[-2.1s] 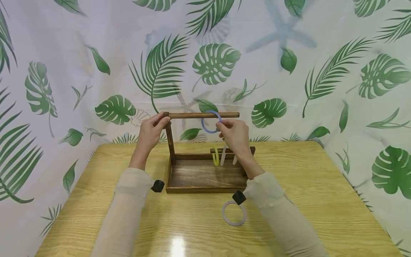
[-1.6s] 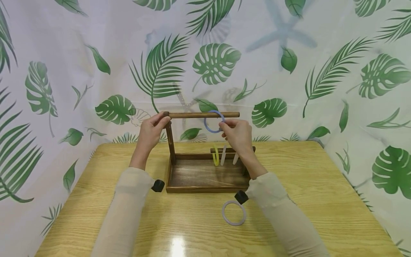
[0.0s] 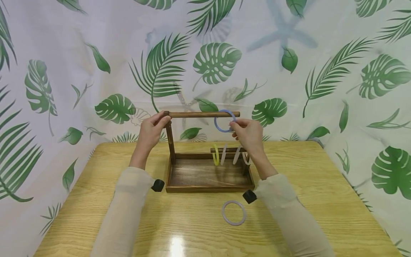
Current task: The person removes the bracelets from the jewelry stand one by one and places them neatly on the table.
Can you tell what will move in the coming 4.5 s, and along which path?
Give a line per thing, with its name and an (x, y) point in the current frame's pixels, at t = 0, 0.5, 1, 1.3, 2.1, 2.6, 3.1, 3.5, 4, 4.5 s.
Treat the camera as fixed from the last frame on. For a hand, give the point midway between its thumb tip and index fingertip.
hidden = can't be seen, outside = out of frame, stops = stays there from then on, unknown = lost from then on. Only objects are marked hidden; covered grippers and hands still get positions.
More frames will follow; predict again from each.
blue bangle bracelet: (225, 121) (228, 121) (231, 121) (233, 121) (241, 121) (249, 124) (255, 128) (259, 132) (264, 138) (265, 146)
right hand: (235, 123) (238, 123) (241, 123) (242, 123) (251, 123) (257, 125) (263, 128) (268, 133) (273, 138) (273, 145)

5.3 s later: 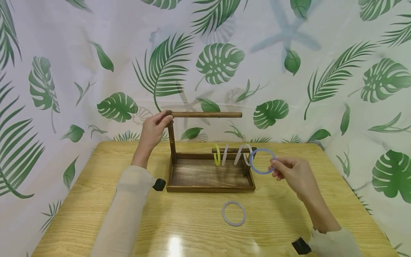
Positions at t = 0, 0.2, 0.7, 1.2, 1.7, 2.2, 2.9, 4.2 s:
blue bangle bracelet: (263, 161) (262, 165) (261, 173) (263, 180) (264, 187) (264, 196) (261, 204) (259, 208)
right hand: (271, 159) (270, 162) (270, 168) (271, 174) (272, 181) (272, 189) (269, 197) (266, 201)

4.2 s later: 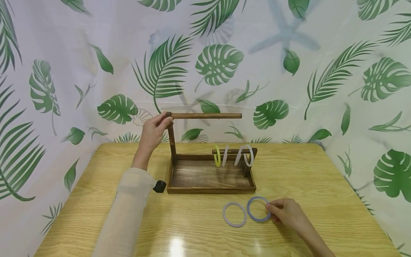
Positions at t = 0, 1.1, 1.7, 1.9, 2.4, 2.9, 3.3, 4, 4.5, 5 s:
right hand: (267, 202) (266, 205) (267, 205) (267, 201) (270, 191) (270, 178) (270, 167) (266, 151) (262, 147) (258, 147)

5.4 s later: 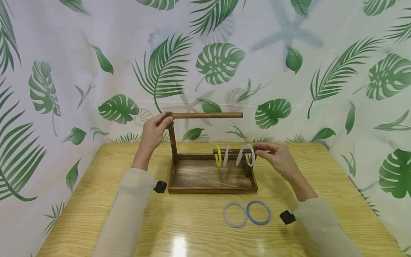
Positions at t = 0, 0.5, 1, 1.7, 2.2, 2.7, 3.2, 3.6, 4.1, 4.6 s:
left hand: (180, 115) (180, 115) (181, 115) (176, 116) (191, 126) (211, 144) (221, 156) (223, 159) (226, 159) (227, 159)

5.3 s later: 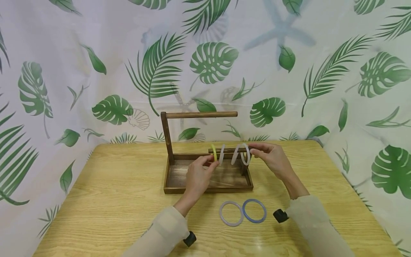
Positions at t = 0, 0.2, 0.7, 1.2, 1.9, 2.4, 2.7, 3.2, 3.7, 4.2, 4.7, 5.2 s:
yellow bangle bracelet: (214, 155) (214, 155) (213, 155) (213, 155) (212, 155) (209, 156) (204, 157) (196, 158) (191, 160) (190, 168) (193, 178) (197, 186)
left hand: (223, 157) (223, 157) (220, 156) (218, 156) (215, 156) (212, 157) (207, 156) (199, 157) (194, 160) (193, 167) (196, 176) (200, 184)

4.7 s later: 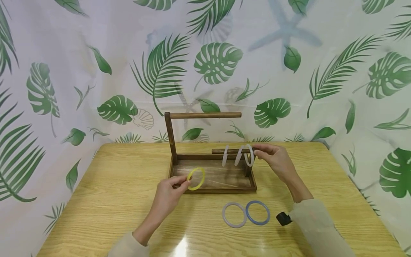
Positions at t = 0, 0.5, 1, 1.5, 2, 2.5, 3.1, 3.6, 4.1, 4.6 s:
yellow bangle bracelet: (196, 178) (200, 187) (204, 194) (208, 202) (209, 208) (210, 212) stops
left hand: (199, 176) (203, 185) (206, 190) (210, 196) (212, 201) stops

